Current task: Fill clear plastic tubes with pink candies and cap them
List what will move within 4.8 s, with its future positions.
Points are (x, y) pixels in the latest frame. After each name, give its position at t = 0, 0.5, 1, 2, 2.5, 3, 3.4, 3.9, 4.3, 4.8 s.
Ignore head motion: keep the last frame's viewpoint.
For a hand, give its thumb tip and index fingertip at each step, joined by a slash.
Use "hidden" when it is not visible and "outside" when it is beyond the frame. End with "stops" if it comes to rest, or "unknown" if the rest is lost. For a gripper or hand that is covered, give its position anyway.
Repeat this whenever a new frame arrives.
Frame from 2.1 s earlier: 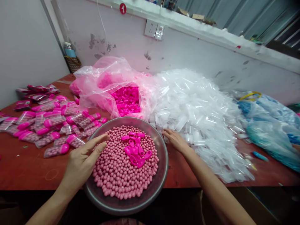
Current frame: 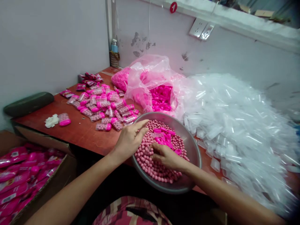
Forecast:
clear plastic tube: (150, 151) (161, 142) (163, 142) (161, 141) (161, 143) (160, 143) (162, 146) (164, 149) (150, 128) (135, 105)
pink flip cap: hidden hidden hidden hidden hidden (165, 142) (163, 147) (173, 147) (167, 148) (140, 101)
left hand: (147, 128)/(150, 120) (162, 144)/(164, 142) (166, 142)/(165, 139) (164, 143)/(164, 138) (163, 143)/(164, 139) (162, 146)/(166, 148) (161, 150)/(166, 148) (165, 148)/(171, 143) (164, 148)/(171, 143) (141, 111)/(138, 100)
right hand: (152, 155)/(152, 156) (164, 152)/(163, 145) (179, 151)/(179, 154) (178, 148)/(180, 149) unknown

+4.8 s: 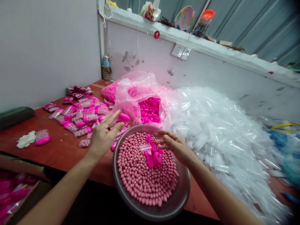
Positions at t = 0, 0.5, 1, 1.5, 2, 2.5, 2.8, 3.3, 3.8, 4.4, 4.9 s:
clear plastic tube: (145, 148) (145, 148) (147, 152) (149, 158) (153, 174) (141, 162) (145, 157) (146, 159) (143, 154) (145, 161) (147, 161)
left hand: (125, 127)/(123, 115) (131, 147)/(136, 139) (131, 147)/(135, 142) (146, 161)/(149, 155) (139, 158)/(138, 159) (134, 157)/(135, 148) (143, 159)/(147, 153) (148, 162)/(149, 152) (142, 147)/(147, 148) (148, 165)/(152, 162) (146, 160)/(151, 153)
right hand: (163, 136)/(157, 133) (152, 117)/(151, 117) (147, 150)/(143, 149) (148, 167)/(146, 156) (156, 172)/(153, 172) (143, 168)/(143, 162) (146, 169)/(145, 160) (161, 154)/(159, 154) (147, 138)/(148, 138) (152, 164)/(150, 162) (156, 166)/(152, 153)

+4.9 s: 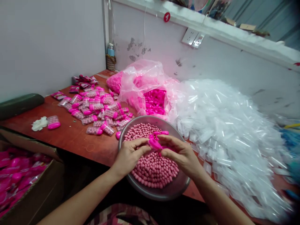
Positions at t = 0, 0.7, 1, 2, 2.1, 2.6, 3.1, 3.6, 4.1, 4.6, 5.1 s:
clear plastic tube: hidden hidden hidden hidden (190, 133) (140, 151) (151, 144) (156, 153) (151, 144) (148, 140) (150, 144)
left hand: (151, 147)/(156, 141) (152, 151)/(158, 144) (151, 151)/(157, 146) (147, 143)/(150, 135) (145, 142)/(148, 134) (137, 138)/(141, 130) (150, 146)/(155, 143) (154, 153)/(158, 152) (150, 143)/(153, 139) (151, 139)/(152, 135) (152, 146)/(157, 142)
right hand: (161, 152)/(157, 141) (160, 147)/(147, 147) (154, 144)/(145, 147) unknown

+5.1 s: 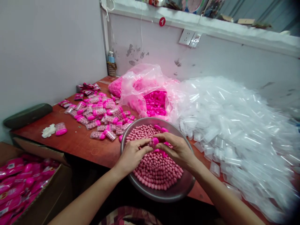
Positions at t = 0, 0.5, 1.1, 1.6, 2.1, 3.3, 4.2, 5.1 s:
pink flip cap: (155, 142) (153, 148) (158, 147) (153, 143) hidden hidden hidden hidden
clear plastic tube: hidden hidden hidden hidden (203, 145) (148, 151) (153, 141) (154, 146)
left hand: (153, 147)/(157, 143) (151, 149)/(156, 146) (153, 150)/(158, 144) (150, 145)/(155, 141) (138, 126)/(138, 119) (136, 136)/(139, 128) (153, 145)/(157, 141) (156, 149)/(159, 146)
right hand: (158, 144)/(154, 138) (156, 151)/(151, 146) (164, 143)/(153, 145) (154, 139)/(145, 146) (203, 141)/(200, 142) (146, 148)/(145, 148) (151, 150)/(154, 148) (156, 151)/(157, 147)

